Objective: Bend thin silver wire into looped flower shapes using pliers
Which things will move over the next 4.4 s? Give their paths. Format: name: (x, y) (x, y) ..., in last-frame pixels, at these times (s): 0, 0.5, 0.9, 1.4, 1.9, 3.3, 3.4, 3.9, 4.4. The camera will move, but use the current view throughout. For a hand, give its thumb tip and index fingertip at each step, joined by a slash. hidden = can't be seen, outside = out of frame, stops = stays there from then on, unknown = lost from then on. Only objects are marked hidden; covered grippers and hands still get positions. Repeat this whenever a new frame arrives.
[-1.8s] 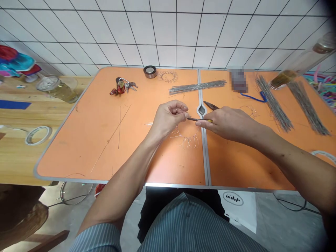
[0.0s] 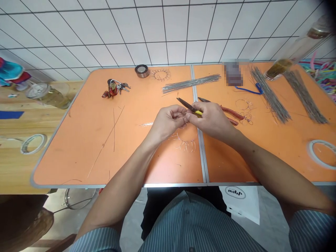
yellow-handled needle-nose pliers: (195, 111) (197, 112) (201, 109) (209, 118) (205, 119) (204, 113) (204, 113) (209, 118) (208, 115)
looped silver wire flower ring: (185, 134) (186, 137) (186, 135) (185, 130) (186, 136) (185, 142) (186, 142) (185, 135) (185, 132)
left hand: (195, 120)/(189, 117) (192, 122)/(188, 116) (194, 116)/(187, 113) (188, 110)/(183, 109) (195, 118)/(188, 116) (200, 122)/(192, 119) (200, 120)/(192, 119) (191, 110)/(183, 113) (189, 106)/(181, 110)
right hand: (189, 115)/(192, 119) (189, 114)/(193, 118) (192, 112)/(193, 116) (198, 120)/(207, 126) (195, 121)/(204, 127) (192, 119)/(195, 122) (192, 117)/(197, 122) (198, 119)/(206, 121) (198, 120)/(210, 118)

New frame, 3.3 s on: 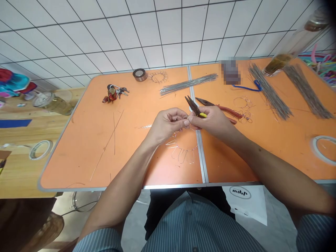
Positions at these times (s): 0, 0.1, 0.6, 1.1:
yellow-handled needle-nose pliers: (200, 113) (200, 113) (205, 117) (204, 115)
looped silver wire flower ring: (182, 143) (183, 143) (182, 136) (181, 133)
left hand: (196, 122)/(188, 120) (195, 120)/(188, 120) (186, 111)/(179, 115) (183, 107)/(177, 112)
right hand: (188, 120)/(192, 123) (188, 118)/(194, 122) (194, 119)/(203, 120) (194, 120)/(207, 118)

